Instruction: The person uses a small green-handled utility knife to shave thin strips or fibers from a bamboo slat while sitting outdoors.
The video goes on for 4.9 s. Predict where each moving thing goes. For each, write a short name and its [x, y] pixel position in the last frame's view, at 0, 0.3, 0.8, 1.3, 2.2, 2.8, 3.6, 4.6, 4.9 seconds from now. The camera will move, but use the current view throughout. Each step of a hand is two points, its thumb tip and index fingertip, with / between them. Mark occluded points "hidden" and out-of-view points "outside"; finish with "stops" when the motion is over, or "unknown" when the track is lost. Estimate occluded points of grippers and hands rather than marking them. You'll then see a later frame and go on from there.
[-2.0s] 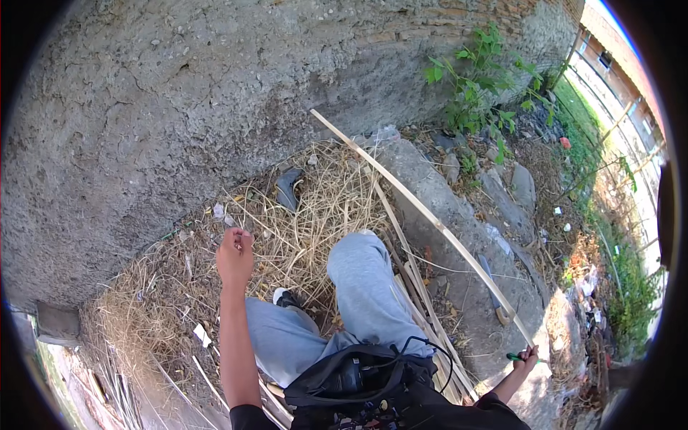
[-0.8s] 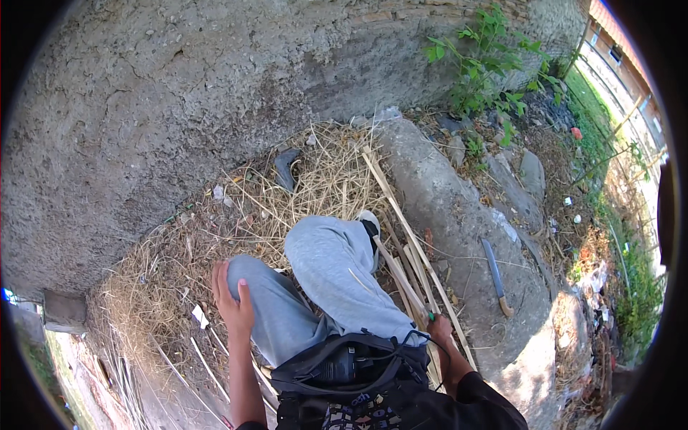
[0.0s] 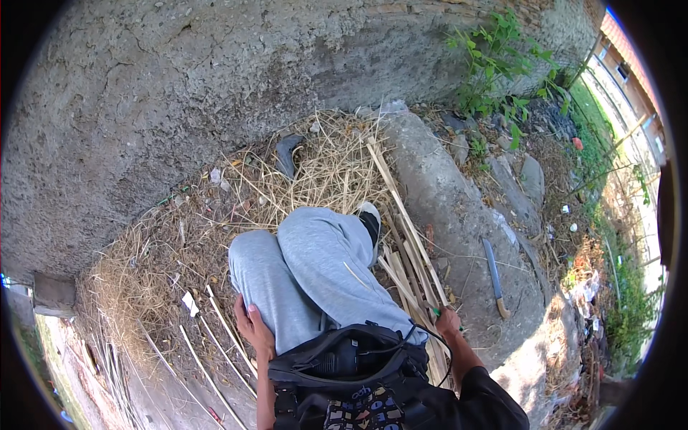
green-handled utility knife: [436, 313] [427, 314] [435, 308] [500, 279] [566, 243] [376, 137] [345, 96] [341, 115] [338, 116]
pale bamboo slat: hidden hidden [425, 296] [489, 256] [430, 240] [248, 161] [237, 105] [258, 115] [257, 121]
left hand: [250, 306]/[240, 295] [248, 307]/[240, 296] [247, 309]/[240, 298] [249, 308]/[243, 297] [196, 254]/[204, 222] [107, 282]/[108, 271] [119, 184]/[123, 185] [141, 186]/[140, 178] [143, 190]/[144, 185]
right hand: [438, 314]/[440, 310] [427, 315]/[430, 309] [436, 312]/[433, 307] [494, 265]/[479, 268] [603, 238]/[601, 213] [375, 87]/[373, 93] [333, 67]/[335, 71] [329, 92]/[327, 83] [330, 85]/[329, 84]

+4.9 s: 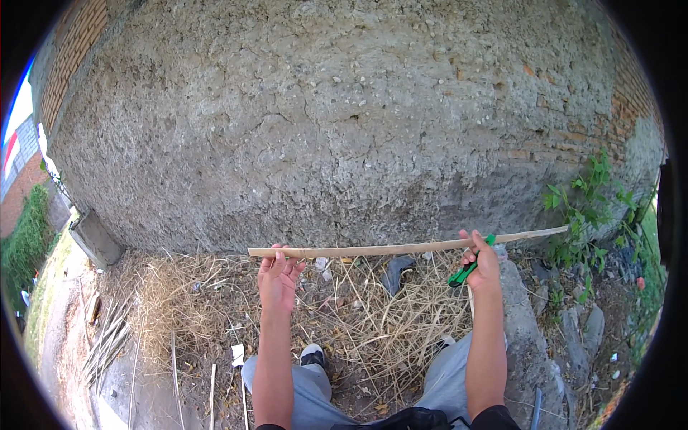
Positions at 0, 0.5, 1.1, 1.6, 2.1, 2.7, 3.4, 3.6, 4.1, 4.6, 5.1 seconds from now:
green-handled utility knife: [472, 262] [474, 262] [474, 258] [483, 254] [484, 256] [443, 262] [437, 266] [437, 266] [438, 264] [435, 267] [399, 291]
pale bamboo slat: [412, 247] [411, 248] [415, 252] [427, 239] [439, 230] [412, 250] [401, 260] [399, 260] [407, 258] [410, 256] [408, 270]
left hand: [278, 253]/[277, 248] [281, 253]/[279, 250] [290, 258]/[287, 250] [272, 255]/[287, 278] [278, 264]/[298, 271] [360, 283]/[352, 264] [355, 284]/[354, 273] [352, 283]/[354, 278] [347, 282]/[353, 283] [339, 270]/[332, 260] [381, 286]/[379, 280]
right hand: [475, 233]/[472, 230] [478, 231]/[477, 233] [484, 233]/[482, 234] [494, 234]/[493, 229] [499, 238]/[495, 236] [458, 238]/[455, 236] [446, 240]/[443, 239] [447, 240]/[444, 239] [449, 240]/[445, 236] [445, 242]/[441, 242] [405, 270]/[406, 267]

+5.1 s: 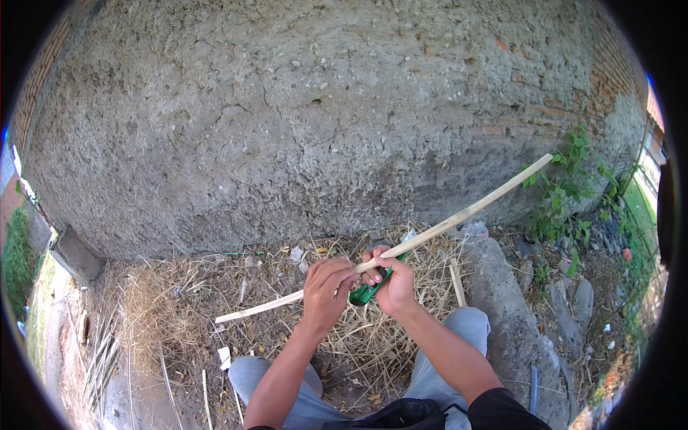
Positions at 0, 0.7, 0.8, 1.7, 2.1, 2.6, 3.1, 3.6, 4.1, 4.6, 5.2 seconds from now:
green-handled utility knife: [374, 283] [370, 283] [369, 283] [407, 258] [405, 259] [405, 260] [412, 251] [412, 260] [394, 263] [397, 279] [406, 274]
pale bamboo slat: [382, 259] [379, 257] [378, 255] [346, 259] [344, 264] [333, 265] [339, 257] [325, 325] [345, 322] [352, 318] [359, 326]
left hand: [354, 279]/[352, 272] [348, 279]/[337, 261] [343, 282]/[336, 269] [313, 279]/[311, 269] [310, 281]/[313, 271] [302, 281]/[306, 271] [312, 281]/[308, 276] [305, 340]/[302, 347] [357, 294]/[366, 306] [356, 298]/[363, 315] [360, 316]/[360, 330]
right hand: [379, 259]/[379, 256] [369, 267]/[364, 258] [367, 266]/[361, 258] [392, 237]/[391, 248] [393, 238]/[394, 249] [378, 251]/[382, 251] [392, 239]/[392, 234] [397, 236]/[393, 244] [379, 268]/[380, 267] [388, 281]/[394, 281] [400, 276]/[402, 279]

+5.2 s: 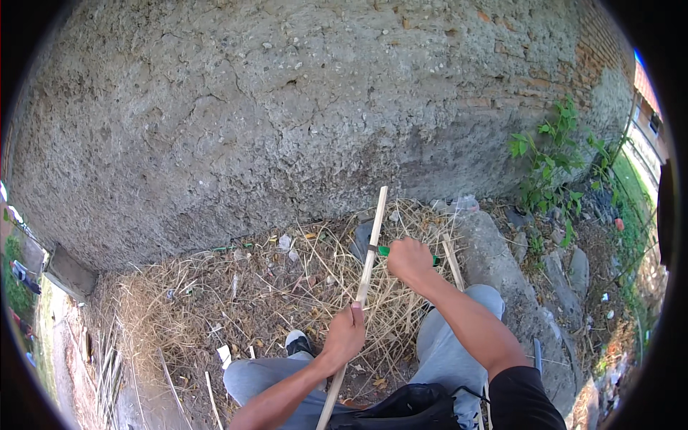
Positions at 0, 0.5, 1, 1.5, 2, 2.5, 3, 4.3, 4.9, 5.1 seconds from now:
green-handled utility knife: [400, 254] [404, 241] [389, 268] [391, 258] [467, 215] [416, 237] [387, 260] [374, 273] [384, 263] [399, 239]
pale bamboo slat: [356, 313] [346, 314] [351, 305] [346, 307] [349, 332] [335, 294] [320, 291] [315, 291] [310, 289] [308, 288]
left hand: [356, 303]/[358, 317] [346, 304]/[350, 321] [365, 310]/[353, 320] [351, 327]/[346, 324] [348, 352]/[341, 351] [350, 302]/[340, 310] [336, 285]/[331, 289] [343, 301]/[329, 269] [340, 296]/[324, 268] [329, 287]/[318, 273]
right hand: [394, 256]/[396, 260] [399, 245]/[399, 245] [381, 270]/[383, 271] [385, 255]/[387, 257] [454, 212]/[457, 210] [399, 223]/[410, 232] [369, 256]/[381, 259] [363, 277]/[364, 271] [368, 259]/[378, 261] [385, 240]/[394, 242]

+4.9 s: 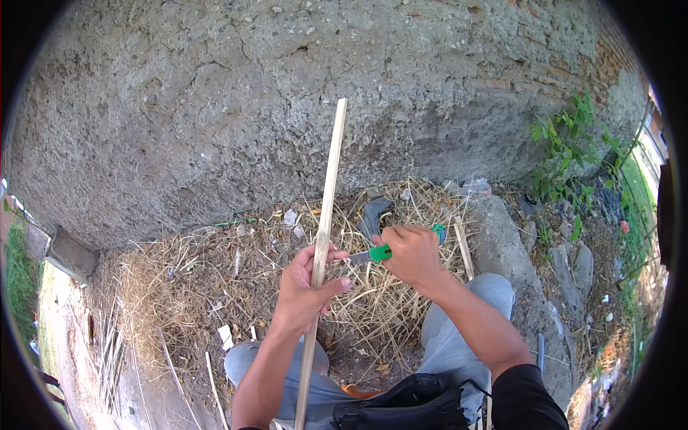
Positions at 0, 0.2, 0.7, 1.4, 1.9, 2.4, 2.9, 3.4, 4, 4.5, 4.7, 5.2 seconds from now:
green-handled utility knife: [399, 246] [416, 220] [392, 249] [386, 244] [392, 247] [390, 250] [432, 211] [404, 248] [394, 258] [421, 222] [422, 225] [452, 221]
pale bamboo slat: [318, 273] [316, 271] [349, 279] [350, 280] [352, 281] [349, 292] [356, 322] [345, 304] [351, 299] [352, 315] [352, 319] [341, 315]
left hand: [351, 282]/[335, 250] [339, 271]/[327, 255] [358, 270]/[355, 284] [349, 260]/[358, 280] [369, 269]/[358, 285] [358, 298]/[351, 291] [358, 335]/[353, 331] [357, 297]/[350, 310] [354, 291]/[355, 304] [355, 312]/[356, 329] [356, 312]/[356, 329] [347, 310]/[346, 327]
right hand: [382, 241]/[393, 244] [401, 221]/[411, 224] [384, 251]/[386, 250] [378, 248]/[378, 243] [383, 249]/[386, 251] [383, 249]/[386, 251] [425, 210]/[425, 212] [400, 250]/[397, 247] [386, 256]/[388, 260] [416, 217]/[416, 222] [415, 220]/[417, 224] [442, 218]/[442, 219]

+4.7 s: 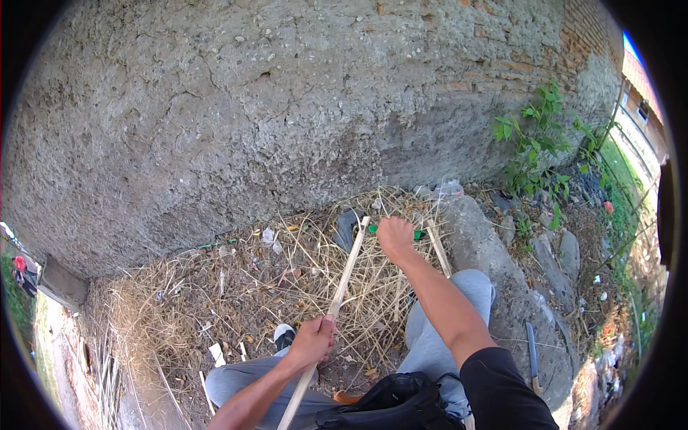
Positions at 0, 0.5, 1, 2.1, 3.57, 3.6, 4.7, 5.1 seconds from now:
green-handled utility knife: [391, 231] [421, 225] [360, 267] [346, 255] [355, 246] [360, 239] [363, 249] [363, 264]
pale bamboo slat: [328, 325] [318, 322] [318, 298] [313, 294] [317, 294] [320, 295] [314, 303] [324, 299]
left hand: [331, 318]/[333, 334] [322, 316]/[323, 333] [327, 280]/[330, 291] [317, 278]/[323, 289] [321, 281]/[318, 295] [323, 284]/[320, 298] [316, 297]/[317, 311] [328, 291]/[326, 301]
right hand: [384, 228]/[386, 231] [411, 223]/[412, 223] [354, 271]/[352, 269] [339, 256]/[343, 258] [350, 242]/[352, 244] [352, 238]/[354, 240] [359, 250]/[359, 247] [358, 261]/[359, 263]

